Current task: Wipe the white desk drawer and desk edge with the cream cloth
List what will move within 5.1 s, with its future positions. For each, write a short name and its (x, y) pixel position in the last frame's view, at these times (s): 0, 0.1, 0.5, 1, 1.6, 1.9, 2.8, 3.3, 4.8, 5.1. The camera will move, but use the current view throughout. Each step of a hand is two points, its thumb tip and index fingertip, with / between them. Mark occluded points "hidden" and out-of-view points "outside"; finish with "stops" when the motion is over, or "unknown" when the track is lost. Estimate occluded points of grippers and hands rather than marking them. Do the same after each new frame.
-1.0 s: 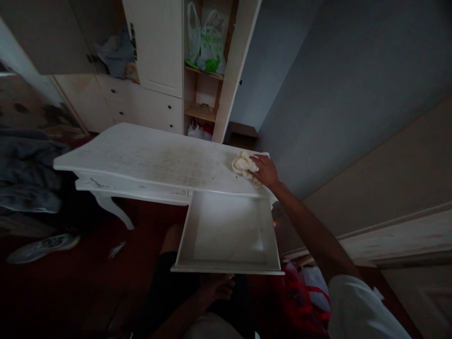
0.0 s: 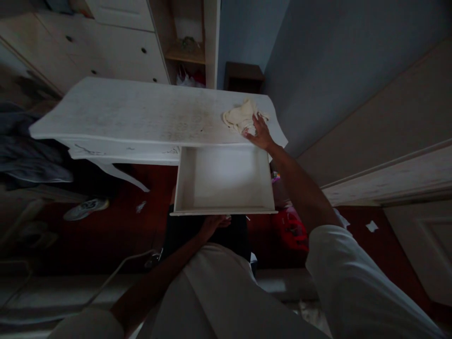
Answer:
cream cloth: (241, 117) (241, 117) (241, 117) (241, 117) (241, 117) (241, 117) (241, 117) (240, 120) (222, 166) (198, 164)
white desk drawer: (224, 182) (224, 181) (225, 181) (226, 176) (224, 164) (223, 161) (224, 154) stops
left hand: (227, 215)/(227, 217) (227, 215)/(227, 217) (226, 209)/(230, 215) (227, 197)/(232, 205) (224, 176)/(227, 181) (223, 167)/(227, 171) (223, 150)/(225, 154) (183, 122)/(187, 121) (162, 120)/(165, 120) (162, 120)/(166, 120)

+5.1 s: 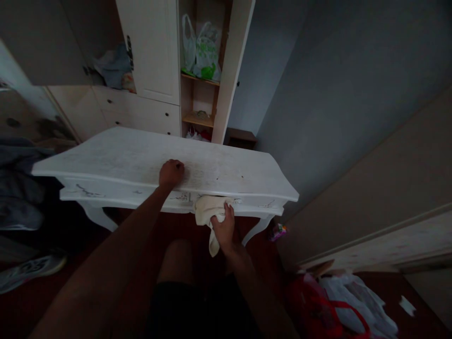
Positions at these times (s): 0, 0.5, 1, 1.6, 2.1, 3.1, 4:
cream cloth: (210, 214) (193, 209) (221, 217) (239, 214) (202, 213) (240, 221) (241, 170)
right hand: (215, 216)/(223, 202) (194, 219)/(197, 200) (229, 225)/(229, 209) (249, 216)/(253, 203) (209, 217)/(215, 198) (247, 225)/(248, 210) (248, 176)/(249, 164)

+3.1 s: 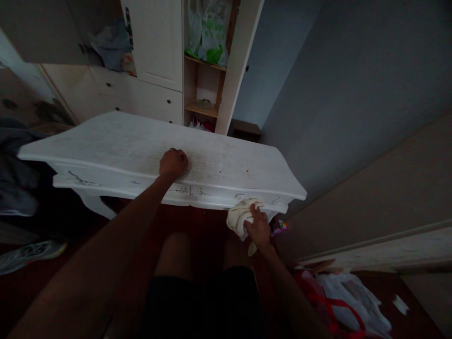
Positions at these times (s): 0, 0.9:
cream cloth: (242, 218) (246, 163)
right hand: (249, 221)/(251, 206) (254, 171)/(256, 157)

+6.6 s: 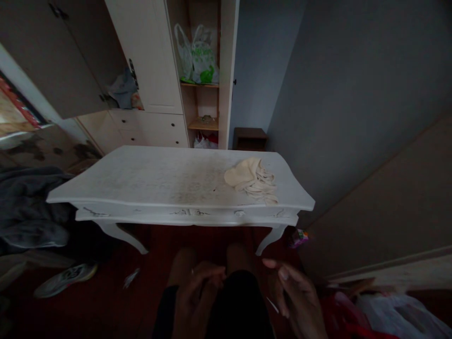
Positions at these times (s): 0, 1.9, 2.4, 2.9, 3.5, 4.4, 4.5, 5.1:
cream cloth: (251, 179) (251, 179) (251, 179) (251, 179) (251, 179) (257, 179) (258, 178) (224, 176)
right hand: (280, 269)/(262, 264) (280, 186)/(279, 186) (281, 186)/(280, 186) (281, 186)/(280, 184) (281, 187)/(279, 184) (261, 218)/(257, 226) (249, 218)/(246, 225) (242, 210)/(235, 216)

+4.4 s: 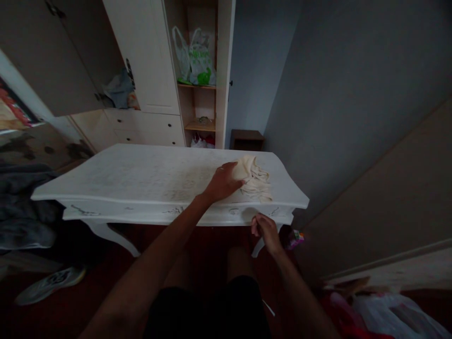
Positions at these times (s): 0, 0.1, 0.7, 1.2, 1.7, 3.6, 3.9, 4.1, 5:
cream cloth: (251, 177) (253, 177) (219, 174) (218, 173) (218, 173) (218, 203) (218, 234) (222, 234) (214, 233)
white desk drawer: (234, 212) (234, 212) (234, 212) (235, 216) (237, 241) hidden (245, 262) stops
left hand: (243, 183)/(239, 165) (253, 190)/(248, 165) (213, 181)/(211, 167) (210, 180)/(206, 166) (210, 180)/(206, 166) (215, 229)/(210, 212) (213, 249)/(211, 232) (229, 246)/(219, 226) (221, 230)/(212, 213)
right hand: (256, 215)/(252, 224) (243, 216)/(241, 223) (237, 208)/(229, 215) (236, 219)/(230, 227) (242, 270)/(231, 282) unknown

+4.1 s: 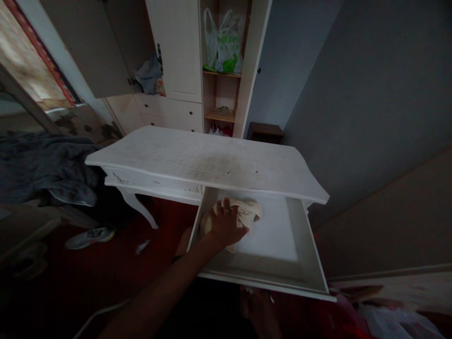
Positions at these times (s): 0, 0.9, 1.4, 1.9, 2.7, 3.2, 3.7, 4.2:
cream cloth: (235, 218) (227, 216) (225, 210) (263, 215) (277, 235) (268, 247) (272, 248) (271, 243)
white desk drawer: (256, 244) (256, 244) (255, 243) (243, 241) stops
left hand: (242, 227)/(234, 208) (236, 212)/(228, 196) (235, 198)/(233, 192) (282, 204)/(279, 196) (297, 225)/(296, 215) (319, 278)/(310, 274) (321, 281)/(330, 279) (311, 258)/(324, 263)

